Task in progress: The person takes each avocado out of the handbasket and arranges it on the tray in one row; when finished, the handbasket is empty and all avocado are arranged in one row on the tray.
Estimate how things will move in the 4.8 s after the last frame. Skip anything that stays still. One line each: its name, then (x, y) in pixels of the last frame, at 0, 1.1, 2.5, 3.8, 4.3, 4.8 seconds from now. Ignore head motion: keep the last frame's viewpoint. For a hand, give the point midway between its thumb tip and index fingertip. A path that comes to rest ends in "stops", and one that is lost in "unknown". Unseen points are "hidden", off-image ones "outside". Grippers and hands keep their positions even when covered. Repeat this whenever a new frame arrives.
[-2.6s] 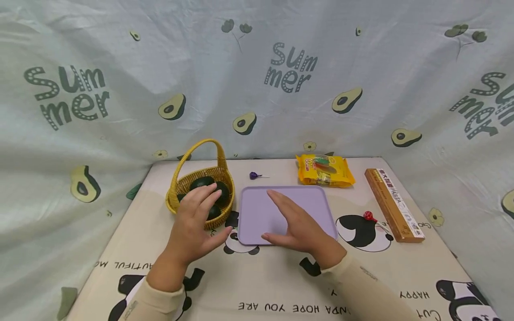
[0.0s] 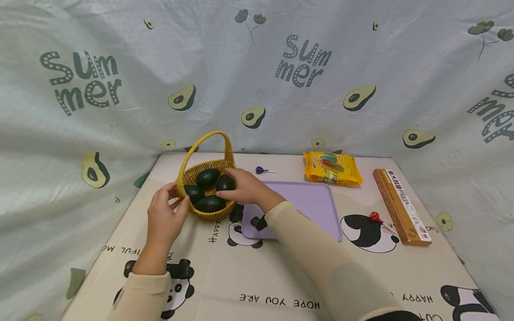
dark green avocado: (226, 184) (224, 191) hidden hidden (218, 175) (225, 175)
right hand: (216, 181) (210, 181) (210, 190) (210, 177) (212, 177) (218, 176)

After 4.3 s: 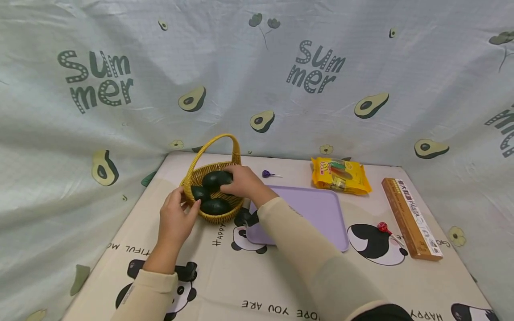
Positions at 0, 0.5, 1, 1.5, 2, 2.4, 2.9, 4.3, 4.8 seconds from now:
dark green avocado: (226, 178) (233, 179) (241, 182) (247, 187) (251, 192) (256, 199) (260, 202) (258, 206) (258, 208)
right hand: (219, 179) (225, 179) (232, 182) (238, 187) (242, 191) (246, 196) (250, 201) (250, 204) (252, 199)

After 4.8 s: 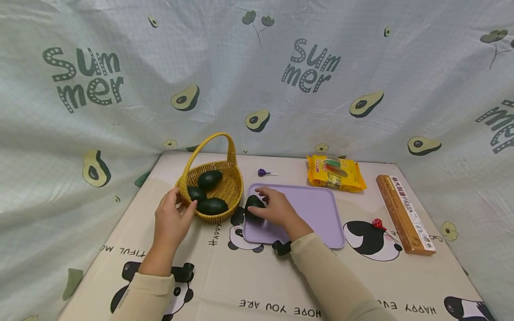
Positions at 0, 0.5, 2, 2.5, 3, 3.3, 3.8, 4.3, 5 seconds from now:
right hand: (249, 199) (246, 191) (219, 189) (210, 193) (204, 202) (202, 203) (202, 206) (203, 208) (204, 197)

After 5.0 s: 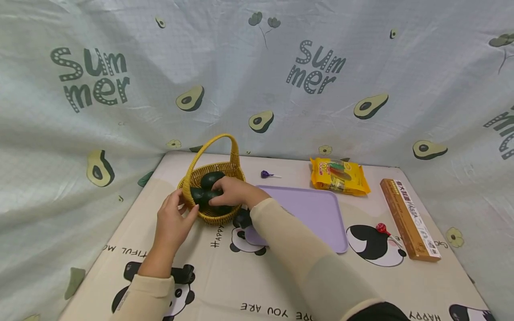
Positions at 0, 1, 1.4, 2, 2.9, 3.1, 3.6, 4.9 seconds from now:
dark green avocado: (218, 202) (231, 189) (242, 186) (260, 189) (278, 200) (280, 205) (280, 212) (278, 215)
right hand: (207, 198) (218, 184) (231, 185) (250, 186) (269, 198) (271, 201) (273, 206) (270, 207)

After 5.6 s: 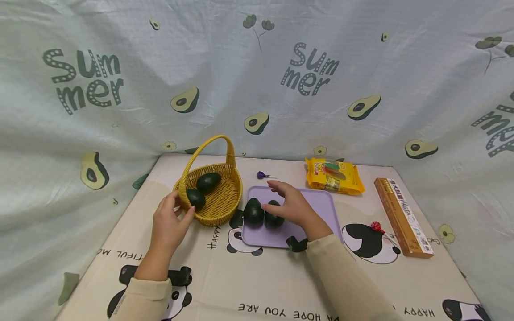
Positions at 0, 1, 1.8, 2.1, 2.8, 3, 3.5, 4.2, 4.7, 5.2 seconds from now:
dark green avocado: (195, 199) (195, 199) (195, 199) (195, 199) (196, 198) (195, 198) (196, 200) (205, 207) (208, 200) (215, 189)
right hand: (260, 194) (226, 190) (203, 190) (198, 190) (190, 195) (188, 196) (188, 199) (194, 206) (196, 195) (201, 182)

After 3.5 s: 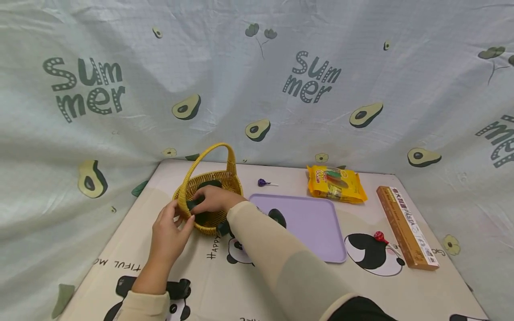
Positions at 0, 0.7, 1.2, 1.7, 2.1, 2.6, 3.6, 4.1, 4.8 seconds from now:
dark green avocado: (196, 208) (205, 215) (208, 208) (215, 197) (226, 190) (240, 189) (280, 199) (293, 209) (296, 221)
right hand: (188, 206) (194, 213) (197, 203) (202, 189) (214, 189) (228, 186) (268, 196) (281, 204) (287, 215)

